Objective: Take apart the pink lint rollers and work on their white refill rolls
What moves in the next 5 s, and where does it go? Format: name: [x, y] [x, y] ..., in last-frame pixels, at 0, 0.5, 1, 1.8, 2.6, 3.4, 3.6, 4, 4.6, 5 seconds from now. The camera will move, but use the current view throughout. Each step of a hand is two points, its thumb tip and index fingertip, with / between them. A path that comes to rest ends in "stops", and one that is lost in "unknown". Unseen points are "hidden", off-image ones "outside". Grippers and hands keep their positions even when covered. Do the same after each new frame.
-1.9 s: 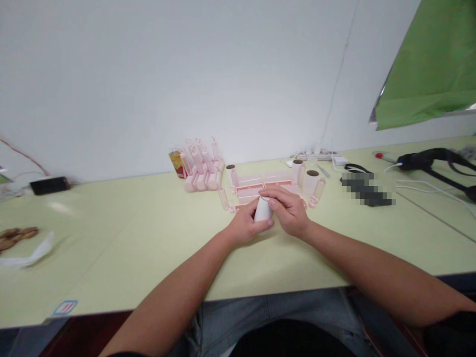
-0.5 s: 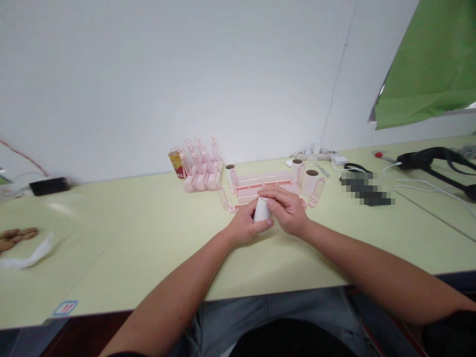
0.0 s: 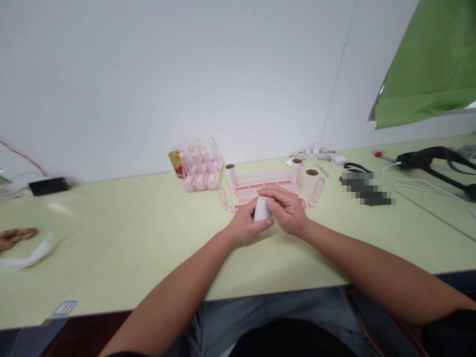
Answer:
white refill roll: [262, 209] [262, 206] [261, 208] [260, 212] [266, 201] [276, 194] [275, 195] [273, 196] [275, 196] [265, 196]
pink lint roller housing: hidden hidden hidden hidden hidden [254, 204] [255, 204] [255, 215] [250, 200] [238, 195]
left hand: [274, 222]/[270, 210] [273, 219]/[271, 204] [272, 218]/[270, 206] [270, 214]/[268, 207] [254, 194]/[260, 201] [254, 211]/[249, 208] [254, 212]/[250, 209] [253, 215]/[250, 214] [253, 202]/[249, 205] [237, 186]/[238, 193]
right hand: [269, 202]/[259, 196] [266, 206]/[261, 186] [266, 206]/[259, 194] [262, 206]/[254, 193] [260, 225]/[260, 187] [273, 221]/[273, 179] [273, 222]/[272, 180] [270, 223]/[269, 180] [272, 223]/[273, 180] [274, 192]/[259, 191]

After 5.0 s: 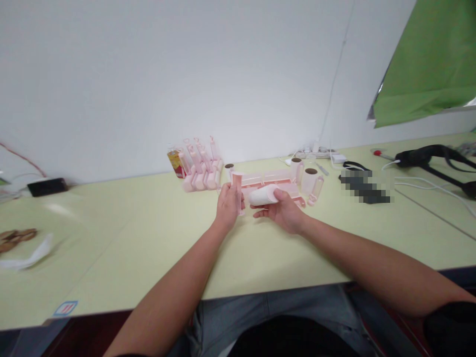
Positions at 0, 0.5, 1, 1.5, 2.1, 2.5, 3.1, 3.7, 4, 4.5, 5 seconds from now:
white refill roll: [264, 195] [258, 202] [261, 204] [261, 209] [258, 215] [259, 217] stops
pink lint roller housing: [237, 194] [244, 197] [249, 197] [250, 202] [248, 211] [249, 212] [250, 213] [251, 212] [248, 213] [248, 216] [248, 220]
left hand: [236, 185]/[238, 193] [241, 190]/[245, 194] [249, 193]/[252, 193] [255, 198]/[254, 190] [256, 200]/[254, 193] [259, 202]/[256, 193] [259, 200]/[257, 196] [261, 199]/[258, 196] [258, 195]/[256, 195] [253, 193]/[254, 194] [254, 194]/[257, 197]
right hand: [273, 191]/[259, 190] [268, 187]/[247, 203] [267, 190]/[250, 199] [263, 196]/[250, 200] [261, 197]/[246, 213] [262, 198]/[245, 210] [261, 198]/[247, 212] [260, 199]/[248, 212] [261, 193]/[247, 215] [264, 193]/[246, 216] [261, 196]/[245, 220]

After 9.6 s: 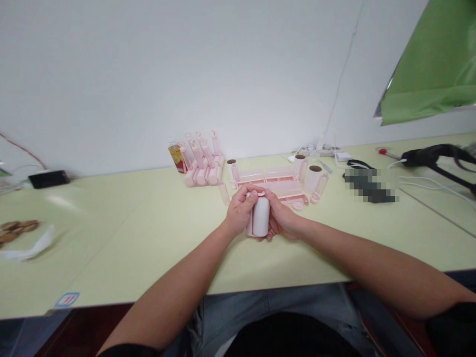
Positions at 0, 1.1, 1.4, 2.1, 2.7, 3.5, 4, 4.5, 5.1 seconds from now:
white refill roll: [261, 216] [259, 212] [273, 191] [285, 183] [279, 188] [280, 187] [277, 190] [274, 192] [270, 195]
pink lint roller housing: [251, 217] [249, 214] [261, 191] [274, 181] [267, 187] [270, 186] [266, 191] [264, 195] [262, 200]
pink lint roller handle: [225, 193] [225, 193] hidden hidden [223, 193] [249, 191] [251, 197] [250, 201] hidden
left hand: [258, 193]/[260, 194] [255, 190]/[258, 190] [240, 181]/[246, 179] [245, 189]/[248, 186] [228, 187]/[223, 189] [252, 194]/[257, 182] [260, 201]/[259, 195] [258, 200]/[263, 201] [259, 205]/[258, 210]
right hand: [265, 190]/[251, 218] [257, 198]/[251, 217] [261, 197]/[264, 195] [274, 183]/[277, 186] [267, 190]/[271, 190] [272, 190]/[268, 188] [269, 197]/[265, 189] [266, 201]/[266, 190] [266, 201]/[263, 194]

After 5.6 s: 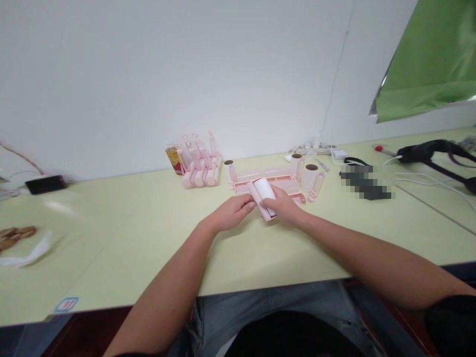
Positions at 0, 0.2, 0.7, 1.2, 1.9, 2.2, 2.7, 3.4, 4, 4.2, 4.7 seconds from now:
white refill roll: [267, 195] [266, 196] [266, 197] [266, 196] [265, 196] [265, 196] [265, 195] [272, 189] [252, 234] [273, 246] [281, 247]
pink lint roller housing: [259, 200] [259, 200] [258, 201] [258, 201] [258, 201] [258, 201] [257, 200] [262, 191] [243, 227] [262, 242] [270, 244]
pink lint roller handle: hidden hidden hidden hidden hidden hidden hidden [244, 192] [234, 208] [252, 212] [250, 209]
left hand: [256, 205]/[255, 210] [256, 205]/[255, 210] [257, 206]/[255, 211] [256, 206]/[254, 211] [257, 205]/[254, 211] [257, 206]/[253, 211] [258, 206]/[251, 212] [236, 188]/[233, 192] [231, 182]/[229, 195] [256, 194]/[250, 204] [235, 198]/[228, 199]
right hand: [262, 201]/[260, 194] [261, 202]/[260, 194] [261, 202]/[259, 195] [261, 202]/[259, 194] [260, 202]/[260, 193] [260, 202]/[259, 193] [259, 204]/[259, 191] [263, 193]/[265, 187] [258, 201]/[257, 193] [250, 222]/[251, 216] [258, 222]/[250, 214]

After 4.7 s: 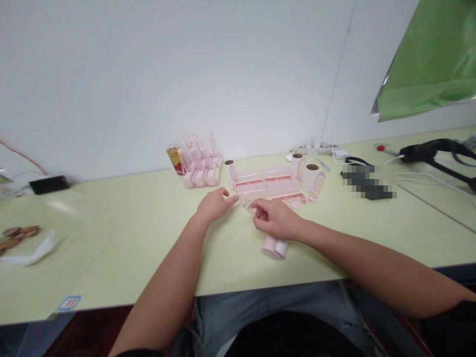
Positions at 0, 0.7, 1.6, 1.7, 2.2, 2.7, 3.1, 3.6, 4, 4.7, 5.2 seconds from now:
white refill roll: [281, 247] [289, 247] [296, 253] [296, 253] [299, 253] [299, 251] [298, 251] [300, 250] [309, 246] [298, 246] hidden
pink lint roller housing: [271, 244] [280, 246] [288, 253] [288, 254] [291, 253] [290, 252] [290, 252] [291, 250] [300, 247] [289, 245] [280, 240]
pink lint roller handle: [251, 209] [253, 211] [257, 217] [257, 217] [259, 217] [259, 216] [260, 215] [260, 214] [263, 214] [262, 210] [264, 208]
small pink end cap: hidden [244, 202] [252, 211] [252, 211] [254, 212] [254, 211] [256, 210] [256, 209] [257, 210] [256, 202] [260, 200]
left hand: [235, 198]/[228, 199] [247, 194]/[241, 197] [258, 203]/[250, 209] [258, 204]/[250, 209] [260, 204]/[251, 210] [260, 201]/[252, 207] [260, 199]/[253, 206] [260, 200]/[253, 206] [261, 200]/[254, 206] [238, 184]/[241, 187] [252, 204]/[253, 188]
right hand: [258, 222]/[250, 214] [249, 220]/[255, 220] [253, 221]/[256, 219] [254, 221]/[257, 219] [257, 220]/[258, 219] [257, 219]/[259, 219] [257, 219]/[259, 219] [257, 218]/[260, 219] [259, 222]/[264, 221] [254, 215]/[262, 216] [252, 211]/[256, 212]

